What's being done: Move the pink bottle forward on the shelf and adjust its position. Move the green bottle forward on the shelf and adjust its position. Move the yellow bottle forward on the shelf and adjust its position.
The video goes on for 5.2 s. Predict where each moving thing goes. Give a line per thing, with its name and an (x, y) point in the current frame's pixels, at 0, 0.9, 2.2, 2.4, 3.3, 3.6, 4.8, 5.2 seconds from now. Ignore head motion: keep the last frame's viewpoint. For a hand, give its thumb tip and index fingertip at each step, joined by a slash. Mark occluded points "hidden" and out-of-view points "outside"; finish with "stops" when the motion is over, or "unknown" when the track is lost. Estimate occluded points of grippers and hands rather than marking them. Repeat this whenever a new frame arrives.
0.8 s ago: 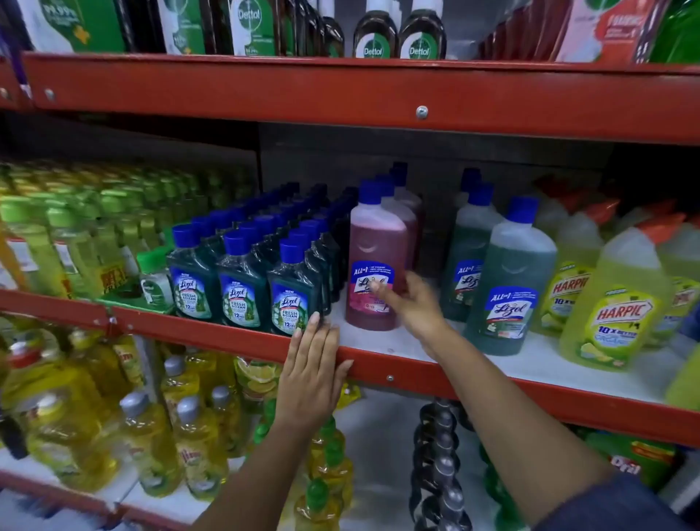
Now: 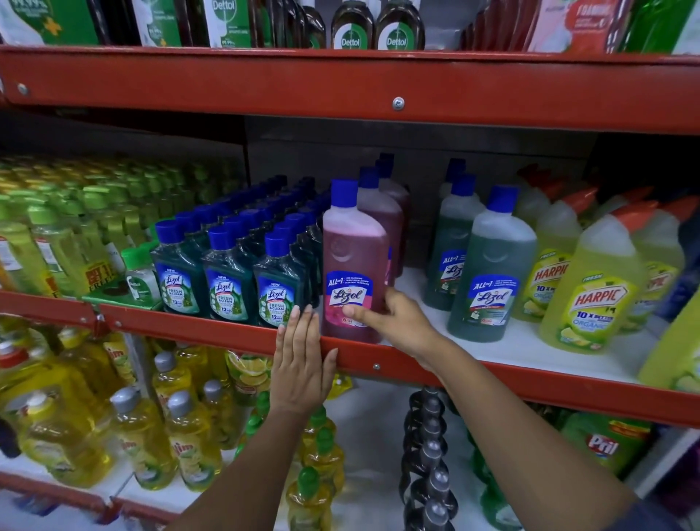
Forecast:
green Lizol bottle: (491, 269) (491, 269) (497, 284) stops
yellow Harpic bottle: (597, 284) (597, 284) (597, 284) (597, 284) (595, 284) (617, 301) (631, 308) (631, 308)
left hand: (328, 338)/(308, 309) (332, 341)/(311, 316) (333, 342)/(311, 320) (333, 342)/(311, 320) (335, 342)/(312, 323) (333, 341)/(311, 321) (339, 316)/(322, 272) (339, 301)/(331, 282)
right hand: (344, 311)/(352, 293) (499, 332)/(515, 304) (510, 307)/(505, 290) (525, 301)/(507, 285) (580, 253)/(624, 255) (597, 267)/(648, 275) (353, 301)/(384, 264) (364, 297)/(376, 286)

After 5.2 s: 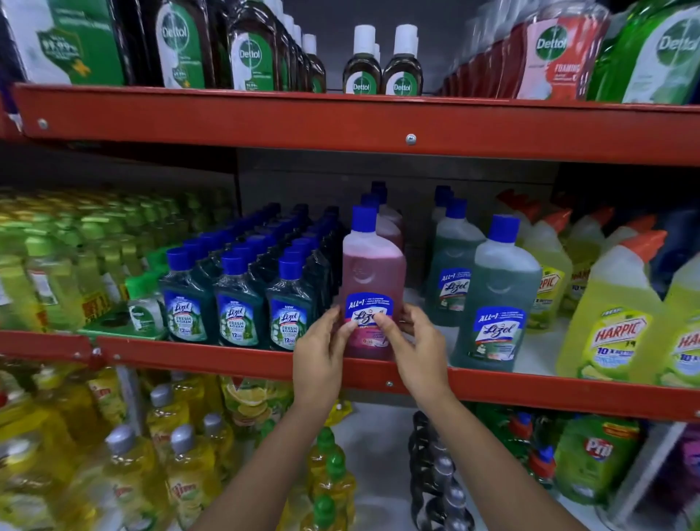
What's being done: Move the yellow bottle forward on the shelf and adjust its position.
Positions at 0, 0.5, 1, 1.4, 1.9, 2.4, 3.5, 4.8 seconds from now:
green Lizol bottle: (498, 298) (498, 298) (498, 298) (498, 298) (490, 296) (482, 295) stops
yellow Harpic bottle: (616, 313) (616, 313) (616, 313) (616, 313) (616, 313) (616, 313) (615, 312) (576, 304)
left hand: (351, 320)/(340, 302) (356, 320)/(347, 303) (363, 324)/(351, 306) (454, 324)/(436, 300) (488, 330)/(468, 311) (475, 330)/(454, 310) (604, 341)/(584, 318) (584, 334)/(560, 309)
right hand: (376, 315)/(385, 305) (380, 313)/(391, 304) (381, 317)/(390, 304) (504, 317)/(519, 299) (499, 333)/(514, 315) (488, 331)/(509, 316) (664, 346)/(676, 330) (616, 370)/(627, 323)

